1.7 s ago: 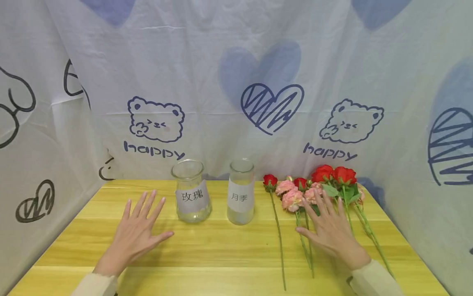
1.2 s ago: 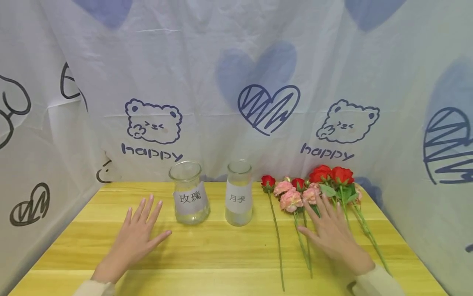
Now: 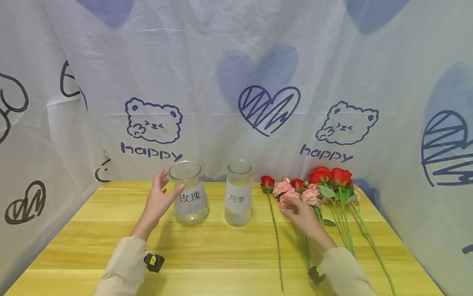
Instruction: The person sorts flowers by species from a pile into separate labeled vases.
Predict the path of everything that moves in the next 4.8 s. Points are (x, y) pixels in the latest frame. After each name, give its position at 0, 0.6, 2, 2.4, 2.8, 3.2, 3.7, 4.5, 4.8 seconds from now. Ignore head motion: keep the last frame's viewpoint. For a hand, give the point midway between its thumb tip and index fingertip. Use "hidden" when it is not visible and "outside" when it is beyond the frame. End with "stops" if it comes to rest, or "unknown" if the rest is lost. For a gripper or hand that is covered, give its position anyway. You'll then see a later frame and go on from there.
small red rose: (275, 223) (275, 223) (279, 217) (279, 208) (281, 199) (285, 192) (287, 175) (280, 152) (266, 146)
right hand: (278, 200) (272, 207) (273, 208) (275, 200) (277, 195) (284, 188) (287, 169) (273, 150) (263, 144)

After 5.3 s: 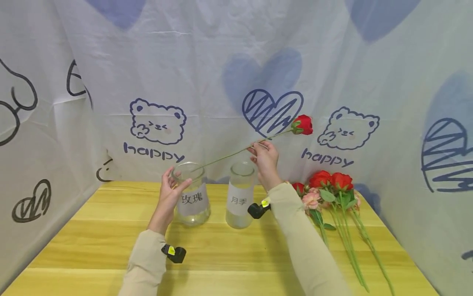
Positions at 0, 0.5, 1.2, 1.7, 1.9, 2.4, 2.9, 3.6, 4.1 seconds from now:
small red rose: (255, 145) (234, 126) (201, 128) (192, 155) stops
right hand: (252, 143) (226, 132) (199, 134) (203, 139) (205, 140) (212, 141) (242, 149) (278, 179) (297, 200)

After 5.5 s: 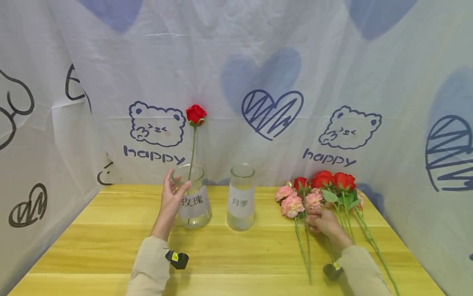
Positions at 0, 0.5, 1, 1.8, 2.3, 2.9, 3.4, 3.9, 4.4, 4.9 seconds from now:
small red rose: (307, 221) (306, 211) (307, 198) (312, 185) (312, 175) (310, 167) (303, 156) (286, 149) (268, 144) (250, 141)
right hand: (302, 213) (302, 202) (305, 192) (308, 183) (307, 173) (301, 165) (294, 155) (279, 149) (261, 143) (248, 140)

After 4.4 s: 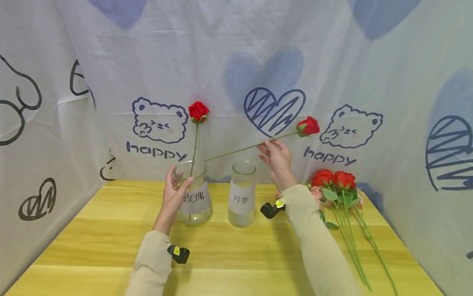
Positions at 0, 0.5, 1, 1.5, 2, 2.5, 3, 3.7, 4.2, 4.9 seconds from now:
small red rose: (269, 141) (252, 139) (236, 129) (205, 126) (191, 138) (182, 163) stops
right hand: (263, 141) (249, 137) (233, 130) (205, 126) (192, 137) (202, 142) (222, 139) (272, 154) (287, 174) (339, 199)

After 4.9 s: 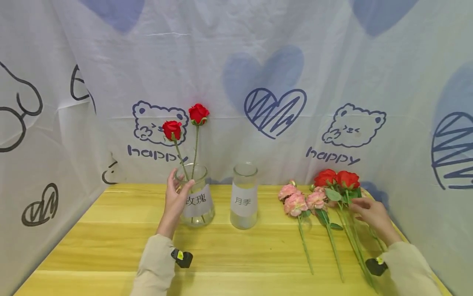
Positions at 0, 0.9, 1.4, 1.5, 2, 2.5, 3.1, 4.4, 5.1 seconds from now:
large red rose with leaves: (353, 219) (353, 219) (352, 221) (353, 221) (356, 217) (353, 209) (350, 199) (338, 186) (336, 163)
right hand: (343, 200) (345, 219) (346, 218) (347, 218) (347, 212) (346, 202) (339, 197) (323, 185) (321, 163)

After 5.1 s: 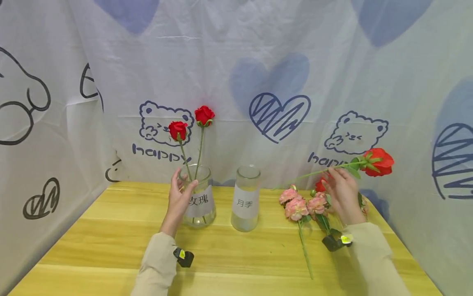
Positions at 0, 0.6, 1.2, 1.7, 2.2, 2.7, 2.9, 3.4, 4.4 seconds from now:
large red rose with leaves: (340, 167) (318, 149) (286, 141) (271, 139) (244, 126) (206, 133) (202, 139) (203, 142) (209, 162)
right hand: (323, 168) (301, 148) (272, 141) (258, 140) (232, 136) (206, 139) (202, 145) (205, 147) (239, 146)

